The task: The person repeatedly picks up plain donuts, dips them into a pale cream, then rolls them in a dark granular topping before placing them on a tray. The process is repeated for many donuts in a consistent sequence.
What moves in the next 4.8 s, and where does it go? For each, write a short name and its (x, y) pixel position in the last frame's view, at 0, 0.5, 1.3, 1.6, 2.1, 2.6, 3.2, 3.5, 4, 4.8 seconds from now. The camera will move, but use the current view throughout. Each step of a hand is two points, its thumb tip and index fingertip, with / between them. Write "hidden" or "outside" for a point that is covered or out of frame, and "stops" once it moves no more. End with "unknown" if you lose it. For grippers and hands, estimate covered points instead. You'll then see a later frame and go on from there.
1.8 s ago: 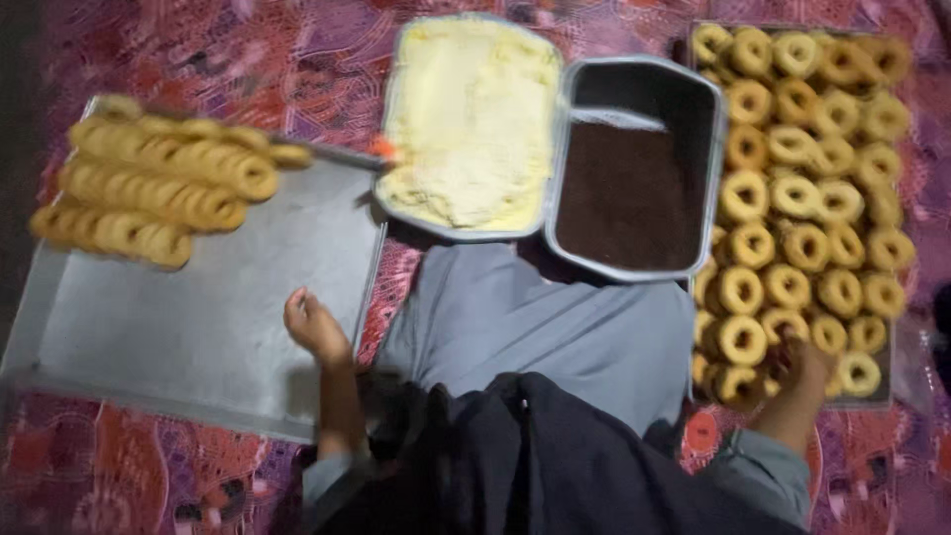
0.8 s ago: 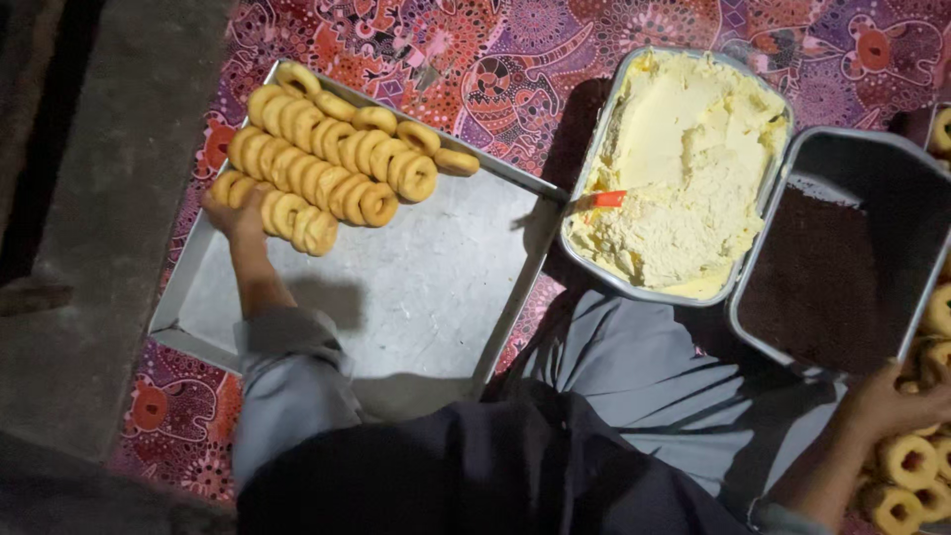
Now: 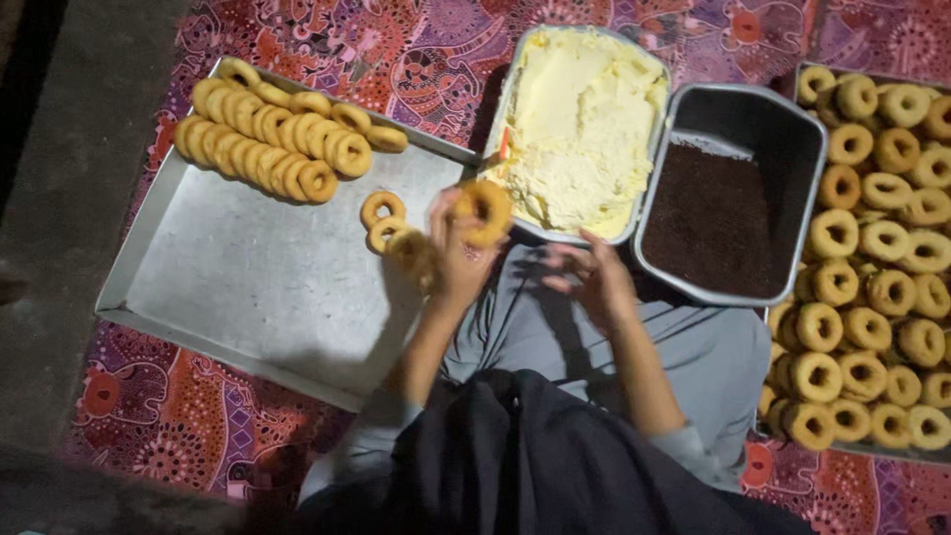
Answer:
golden-brown ring donut: (483, 213) (528, 282) (579, 174) (525, 239) (587, 178) (581, 226) (741, 236) (771, 250) (745, 227) (851, 421)
golden-brown ring donut: (475, 220) (517, 285) (516, 270) (509, 265) (523, 247) (547, 245) (697, 242) (714, 247) (740, 237) hidden
pale yellow ring donut: (390, 261) (432, 277) stops
left hand: (497, 238)/(471, 223) (489, 258)/(515, 247) (487, 257)/(517, 253) (480, 242)/(506, 232) (487, 240)/(507, 225) (515, 244)/(528, 222) (670, 260)/(665, 254) (688, 249)/(683, 246) (688, 232)/(706, 215) (407, 284)/(398, 275)
right hand: (602, 254)/(588, 243) (543, 287)/(544, 264) (567, 205)/(565, 187) (541, 241)/(541, 222) (556, 216)/(559, 195) (574, 259)/(576, 237) (718, 245)/(720, 235) (771, 255)/(771, 237) (753, 240)/(783, 222) (849, 415)/(854, 415)

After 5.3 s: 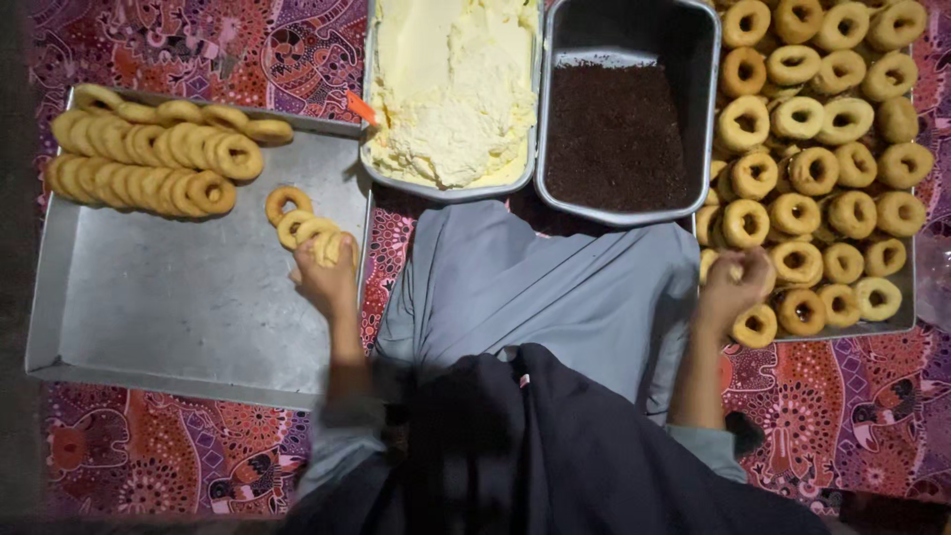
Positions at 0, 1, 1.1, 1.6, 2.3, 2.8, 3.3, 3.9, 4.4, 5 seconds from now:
pale yellow ring donut: (327, 247) (439, 242) (426, 242) (407, 177) (420, 196) (619, 175) (675, 149) (772, 169) (869, 254) (848, 254)
pale yellow ring donut: (342, 251) (440, 271) (435, 273) (413, 214) (424, 212) (547, 191) (600, 157) (738, 184) hidden hidden
pale yellow ring donut: (314, 236) (314, 236) (314, 236) (314, 236) (314, 236) (314, 236) (314, 236) (314, 236) (314, 236) (335, 232)
pale yellow ring donut: (296, 229) (296, 229) (296, 229) (296, 229) (296, 229) (296, 229) (296, 229) (296, 229) (296, 229) (318, 228)
left hand: (353, 243)/(320, 240) (408, 244)/(441, 232) (398, 242)/(439, 234) (374, 199)/(413, 184) (392, 200)/(428, 183) (532, 183)/(547, 180) (588, 146)/(604, 148) (608, 158)/(598, 131) (361, 257)/(356, 246) (340, 231)/(303, 232)
right hand: (714, 258)/(736, 254) (461, 254)/(457, 232) (451, 243)/(442, 225) (434, 188)/(424, 174) (457, 199)/(444, 179) (603, 173)/(609, 166) (676, 161)/(678, 142) (770, 186)/(764, 183) (869, 240)/(859, 243) (797, 223)/(822, 213)

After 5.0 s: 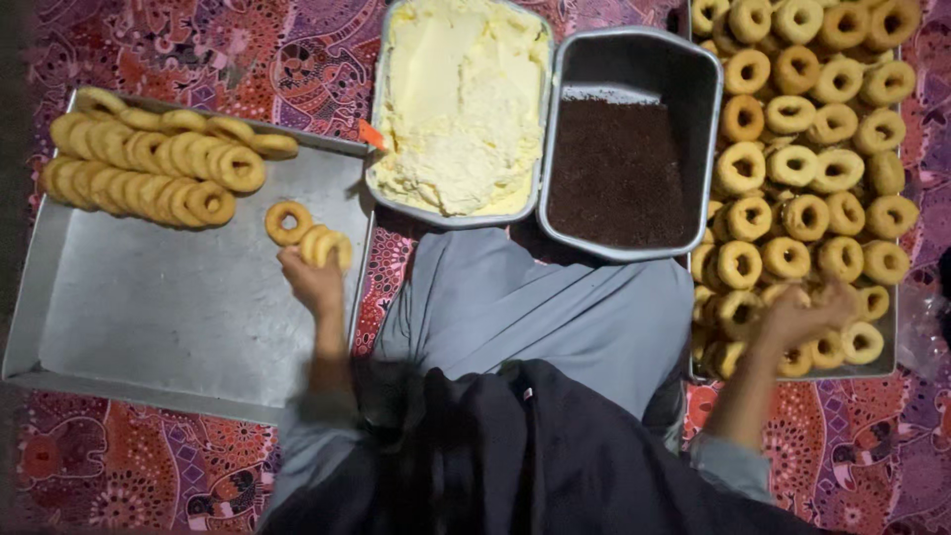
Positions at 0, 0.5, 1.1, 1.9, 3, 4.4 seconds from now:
pale yellow ring donut: (333, 251) (474, 258) (442, 168) (431, 198) (488, 209) (818, 249)
pale yellow ring donut: (315, 245) (427, 293) (426, 269) (427, 233) (465, 233) (806, 256)
left hand: (337, 249)/(299, 247) (408, 278)/(413, 264) (391, 254)/(423, 248) (395, 228)/(419, 212) (444, 228)/(462, 210) (578, 209)/(591, 210)
right hand: (790, 274)/(815, 267) (459, 280)/(463, 249) (451, 205)/(438, 187) (449, 220)/(438, 205) (501, 237)/(500, 215) (824, 265)/(814, 254)

